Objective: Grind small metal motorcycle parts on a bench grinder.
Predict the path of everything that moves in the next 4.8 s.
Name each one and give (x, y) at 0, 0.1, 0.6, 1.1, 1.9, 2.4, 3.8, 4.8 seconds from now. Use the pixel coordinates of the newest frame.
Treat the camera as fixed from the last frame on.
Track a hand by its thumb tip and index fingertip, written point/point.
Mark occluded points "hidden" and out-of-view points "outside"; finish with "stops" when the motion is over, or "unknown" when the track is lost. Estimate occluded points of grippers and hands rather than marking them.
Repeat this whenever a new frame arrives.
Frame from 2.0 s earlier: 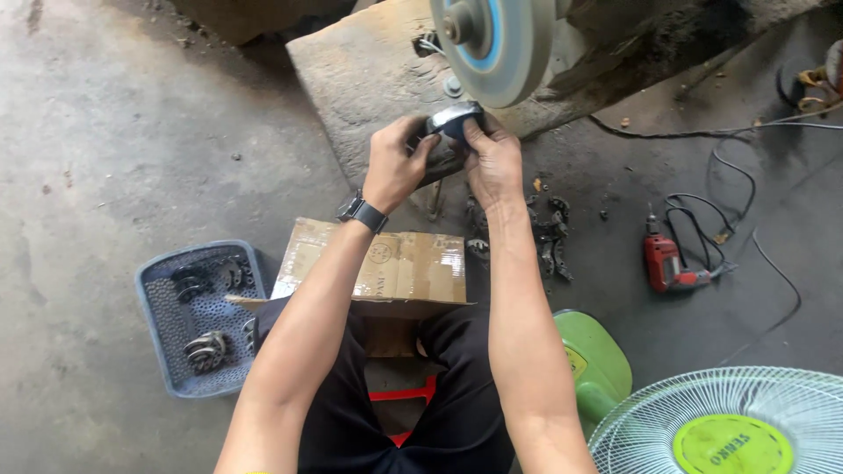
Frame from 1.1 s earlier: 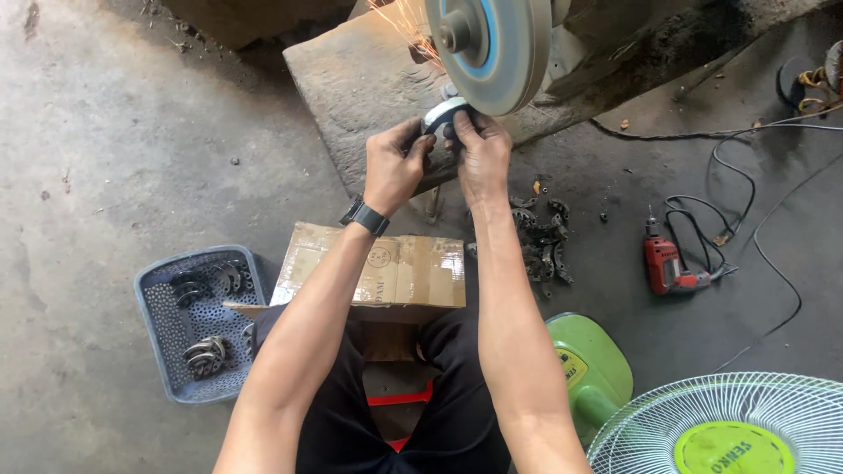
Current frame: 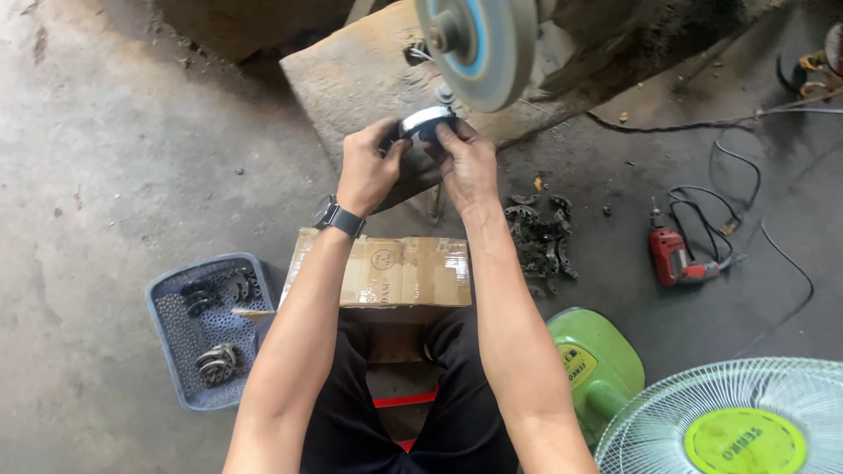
curved metal clutch shoe: (427, 121) (443, 116) (435, 110) (436, 109) (433, 110) (438, 111) (444, 110) (454, 117)
left hand: (406, 140)/(400, 116) (426, 139)/(422, 117) (421, 134)/(419, 115) (424, 128)/(420, 108) (416, 135)/(414, 114) (419, 132)/(417, 112) (432, 126)/(430, 106) (447, 135)/(444, 120)
right hand: (442, 125)/(438, 117) (461, 121)/(457, 114) (452, 113)/(451, 107) (457, 111)/(458, 102) (450, 114)/(445, 111) (456, 115)/(452, 111) (469, 113)/(468, 103) (482, 107)/(478, 94)

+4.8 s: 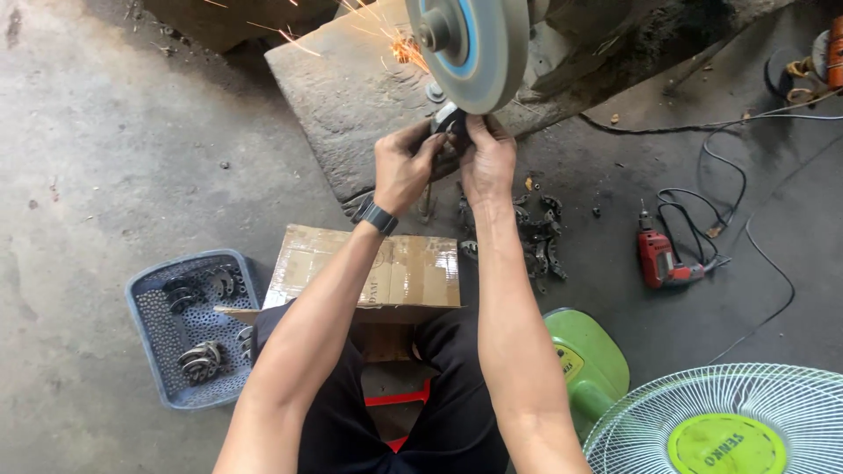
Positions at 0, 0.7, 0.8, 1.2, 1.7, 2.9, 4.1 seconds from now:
left hand: (440, 136)/(437, 121) (449, 132)/(444, 117) (458, 126)/(453, 111) (460, 131)/(458, 118) (421, 135)/(414, 117) (419, 137)/(417, 120) (434, 132)/(429, 118)
right hand: (476, 108)/(473, 95) (485, 110)/(481, 102) (495, 109)/(489, 103) (493, 107)/(489, 101) (462, 118)/(456, 109) (461, 113)/(456, 101) (469, 110)/(468, 99)

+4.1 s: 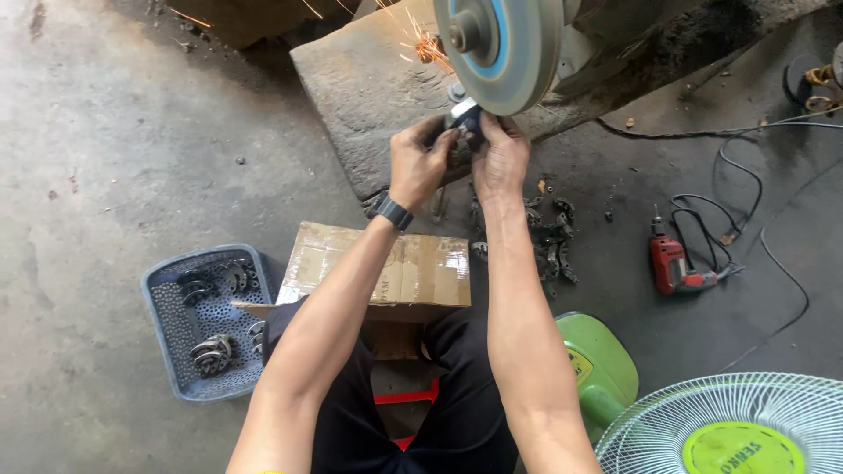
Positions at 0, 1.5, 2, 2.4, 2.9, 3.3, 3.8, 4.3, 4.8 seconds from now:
curved metal clutch shoe: (464, 113) (434, 112) (463, 110) (470, 113) (441, 114) (453, 106) (451, 104) (438, 108) (452, 106)
left hand: (453, 131)/(449, 117) (407, 127)/(404, 106) (449, 132)/(445, 114) (459, 125)/(458, 108) (417, 132)/(414, 114) (437, 131)/(437, 114) (433, 127)/(435, 105) (417, 128)/(418, 108) (432, 126)/(432, 107)
right hand: (489, 110)/(488, 98) (451, 116)/(447, 107) (483, 111)/(481, 101) (494, 112)/(493, 99) (456, 120)/(455, 109) (471, 113)/(469, 106) (469, 112)/(467, 106) (457, 117)/(452, 109) (470, 112)/(465, 108)

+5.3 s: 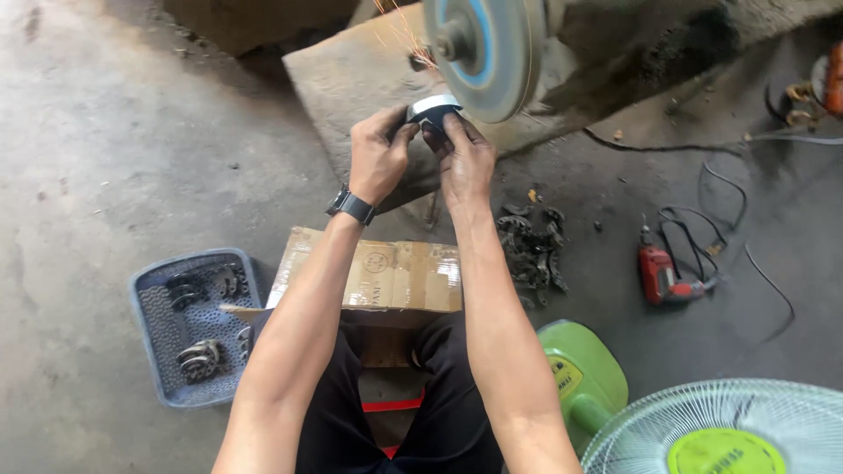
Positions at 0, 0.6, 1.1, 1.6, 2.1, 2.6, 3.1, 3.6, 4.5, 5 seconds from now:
curved metal clutch shoe: (435, 108) (477, 136) (465, 130) (460, 127) (459, 129) (466, 127) (478, 127) (476, 132) (474, 135) (470, 127)
left hand: (414, 127)/(410, 108) (468, 153)/(468, 153) (457, 151)/(455, 143) (450, 147)/(448, 132) (438, 147)/(432, 129) (458, 144)/(453, 130) (472, 141)/(469, 126) (465, 145)/(466, 137) (452, 134)/(454, 136) (453, 136)/(454, 142)
right hand: (451, 117)/(446, 112) (499, 125)/(493, 118) (485, 124)/(481, 117) (481, 120)/(477, 111) (477, 132)/(472, 123) (495, 121)/(492, 111) (509, 121)/(504, 113) (501, 119)/(499, 107) (489, 145)/(482, 143) (488, 129)/(482, 124)

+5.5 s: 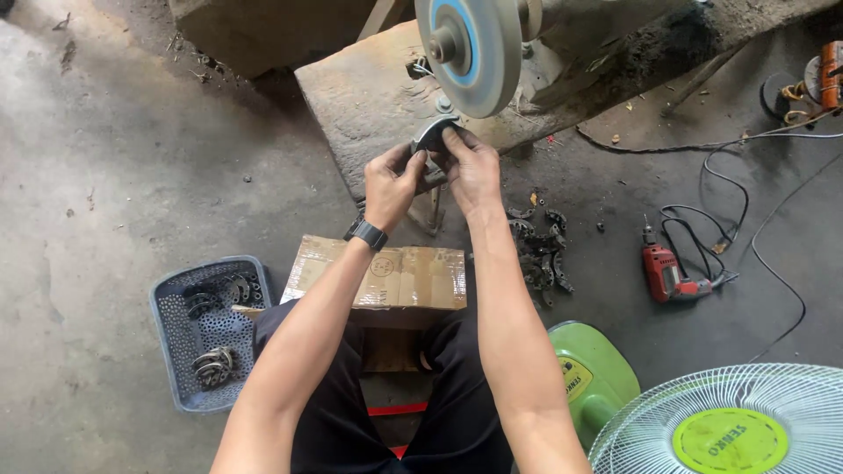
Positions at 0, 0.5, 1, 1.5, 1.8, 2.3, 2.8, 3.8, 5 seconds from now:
curved metal clutch shoe: (433, 134) (463, 129) (447, 125) (397, 161) (337, 252) (312, 292) (270, 296) (250, 283) hidden
left hand: (422, 152)/(426, 154) (430, 140)/(441, 115) (427, 138)/(427, 119) (381, 206)/(377, 176) (326, 307)/(323, 277) (307, 352)/(300, 321) (268, 356)/(257, 325) (254, 293)/(256, 288) (375, 259)/(379, 246)
right hand: (452, 130)/(447, 125) (480, 140)/(476, 132) (466, 130)/(465, 119) (409, 155)/(400, 146) (337, 256)/(328, 244) (302, 302)/(296, 284) (261, 306)/(256, 294) (176, 280)/(167, 268) (431, 235)/(435, 228)

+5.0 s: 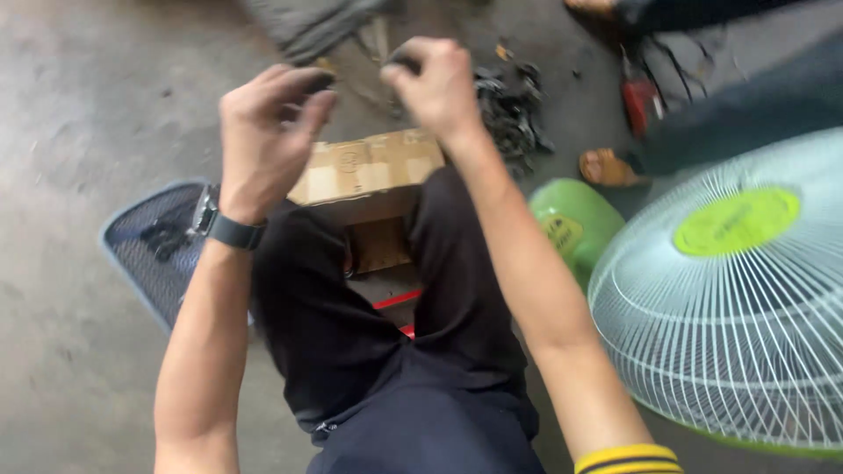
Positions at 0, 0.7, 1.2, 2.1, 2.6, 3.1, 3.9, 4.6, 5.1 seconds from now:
curved metal clutch shoe: hidden (484, 145) (456, 132) outside outside outside outside stops
left hand: (319, 88)/(320, 70) (467, 90)/(464, 79) (443, 85)/(439, 76) outside outside outside outside outside outside
right hand: (389, 66)/(392, 57) (479, 143)/(483, 144) (458, 131)/(461, 132) outside outside outside outside outside outside

